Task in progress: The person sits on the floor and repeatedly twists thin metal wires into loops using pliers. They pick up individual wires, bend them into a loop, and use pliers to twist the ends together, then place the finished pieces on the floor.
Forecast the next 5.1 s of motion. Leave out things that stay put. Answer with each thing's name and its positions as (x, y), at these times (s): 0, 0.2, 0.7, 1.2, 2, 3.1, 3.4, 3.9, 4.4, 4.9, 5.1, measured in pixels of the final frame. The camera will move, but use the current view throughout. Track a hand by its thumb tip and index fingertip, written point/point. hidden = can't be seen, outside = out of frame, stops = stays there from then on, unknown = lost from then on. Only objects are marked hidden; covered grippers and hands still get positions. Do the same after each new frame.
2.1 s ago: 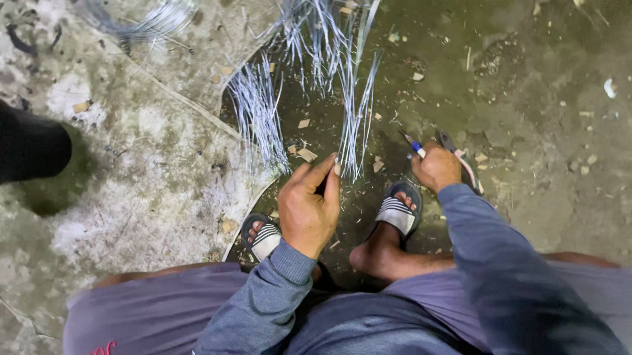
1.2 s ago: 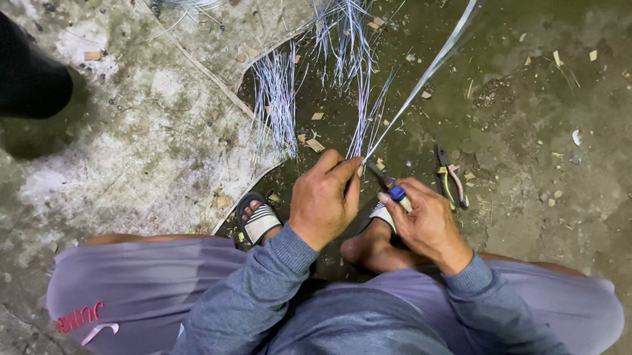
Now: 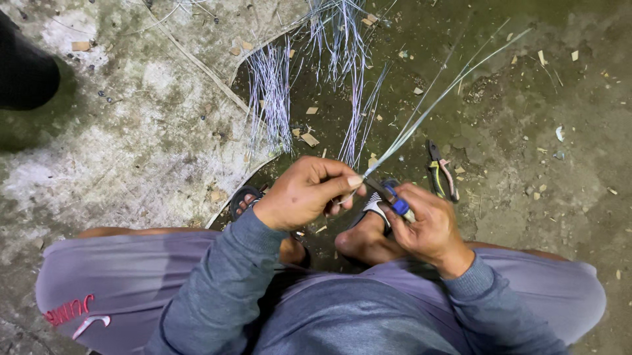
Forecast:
blue and white handled pliers: (393, 200) (399, 201) (403, 188) (428, 163) (422, 155) (411, 170) (409, 173) (400, 171) (401, 175) (404, 176) (407, 179)
looped bundle of thin wires: (420, 120) (430, 125) (379, 107) (387, 110) (396, 115) (371, 144) (375, 147) (378, 149) (378, 148) (382, 145) (388, 143)
left hand: (356, 182)/(361, 196) (363, 183)/(373, 196) (361, 165)/(372, 161) (376, 178)/(382, 176) (377, 181)/(377, 177) (368, 171)/(369, 155) (373, 175)/(376, 157) (376, 182)/(377, 166) (377, 181)/(380, 175) (384, 184)/(387, 175) (386, 191)/(390, 188)
right hand: (387, 210)/(393, 198) (394, 209)/(399, 199) (395, 199)/(386, 196) (394, 179)/(397, 175) (392, 181)/(394, 177) (418, 190)/(423, 172) (412, 193)/(416, 175) (408, 190)/(410, 172) (411, 189)/(416, 179) (406, 193)/(409, 174) (417, 191)/(418, 173)

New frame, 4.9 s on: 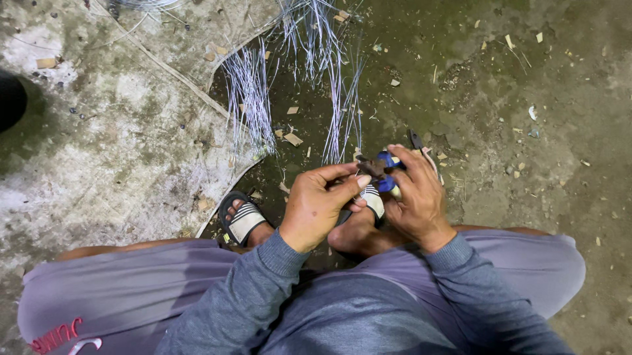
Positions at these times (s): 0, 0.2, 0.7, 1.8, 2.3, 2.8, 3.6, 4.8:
blue and white handled pliers: (382, 173) (386, 175) (387, 178) (400, 157) (395, 199) (390, 200) (391, 198) (393, 205)
looped bundle of thin wires: (358, 143) (364, 140) (369, 143) (371, 120) (425, 112) (412, 118) (402, 112) (425, 117)
left hand: (363, 181)/(366, 172) (365, 188)/(369, 185) (367, 190)/(368, 191) (366, 182)/(369, 170) (360, 177)/(357, 167) (358, 177)/(356, 171) (354, 174)/(362, 176) (355, 177)/(364, 186)
right hand: (385, 189)/(387, 170) (396, 186)/(396, 168) (396, 189)/(400, 180) (379, 182)/(377, 181) (385, 215)/(380, 207) (382, 220)/(385, 214) (384, 218)/(381, 209) (384, 228)/(382, 217)

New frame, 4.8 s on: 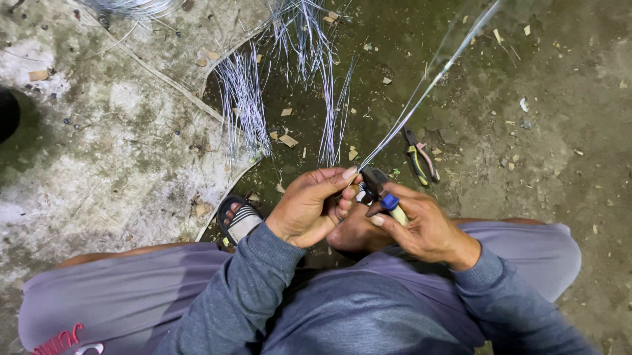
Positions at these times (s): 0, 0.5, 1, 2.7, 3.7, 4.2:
blue and white handled pliers: (386, 198) (386, 201) (391, 200) hidden (374, 145) (384, 135)
looped bundle of thin wires: (413, 108) (418, 114) (418, 109) hidden (291, 100) hidden
right hand: (378, 221)/(375, 211) (377, 223)/(378, 215) (377, 220)/(380, 206) (350, 196)/(355, 187) (363, 164)/(370, 166) (375, 164)/(387, 150)

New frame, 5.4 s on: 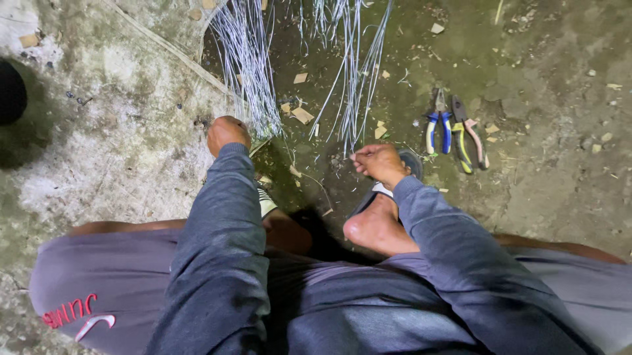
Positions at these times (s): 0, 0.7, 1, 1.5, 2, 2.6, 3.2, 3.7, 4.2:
bundle of thin silver wires: (353, 155) (383, 168) (411, 180) (365, 124) (390, 142) (376, 116) (384, 118) (411, 133) (395, 127)
left hand: (239, 127)/(238, 125) (277, 132)/(280, 125) (292, 134)/(289, 128) (318, 165)/(322, 134) (357, 169)/(366, 158) (347, 160)/(373, 153) (348, 164)/(368, 170) (353, 180)/(363, 195) (380, 163)/(376, 140)
right hand: (353, 157)/(355, 159) (411, 202)/(415, 197) (417, 179)/(422, 177) (382, 149)/(379, 141) (427, 110)/(417, 94) outside/(459, 6) outside (503, 36)/(487, 43) (440, 92)/(441, 104)

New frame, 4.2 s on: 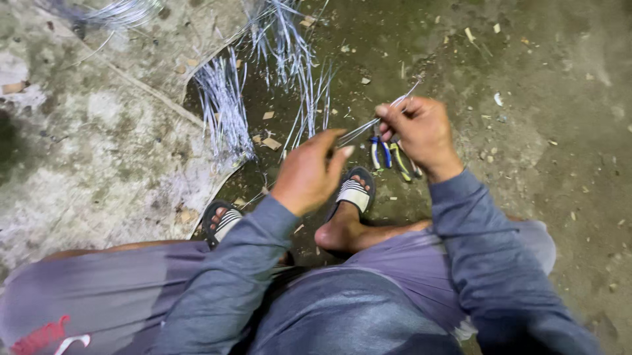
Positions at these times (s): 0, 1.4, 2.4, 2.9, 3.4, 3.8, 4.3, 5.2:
bundle of thin silver wires: (354, 135) (361, 156) (356, 156) (352, 154) (362, 177) (357, 165) (362, 178) (365, 182)
left hand: (346, 152)/(341, 139) (357, 162)/(357, 152) (351, 163)/(352, 154) (348, 161)/(350, 155) (354, 182)/(357, 175) (352, 171)/(354, 163) (356, 183)/(361, 176) (358, 188)/(364, 180)
right hand: (382, 109)/(383, 118) (399, 125)/(391, 134) (390, 144)/(390, 145) (364, 166)/(361, 156) (377, 161)/(372, 158) (369, 190)/(363, 183) (374, 179)/(365, 182) (376, 190)/(367, 191)

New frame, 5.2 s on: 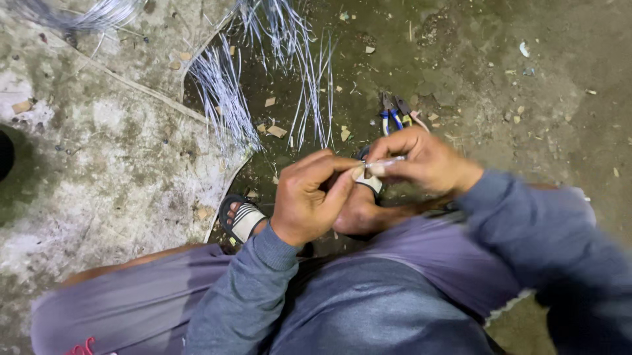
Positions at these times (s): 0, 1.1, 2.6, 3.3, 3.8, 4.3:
bundle of thin silver wires: (362, 165) (354, 159) (352, 165) (361, 177) (356, 167) (365, 179)
left hand: (353, 175)/(358, 166) (346, 167)/(349, 156) (347, 174)/(346, 165) (349, 184)/(351, 175) (353, 174)/(353, 178) (355, 187)/(355, 180)
right hand: (376, 170)/(367, 172) (370, 169)/(363, 174) (370, 169)/(367, 154) (374, 182)/(366, 180) (373, 178)/(369, 162) (375, 177)/(373, 182)

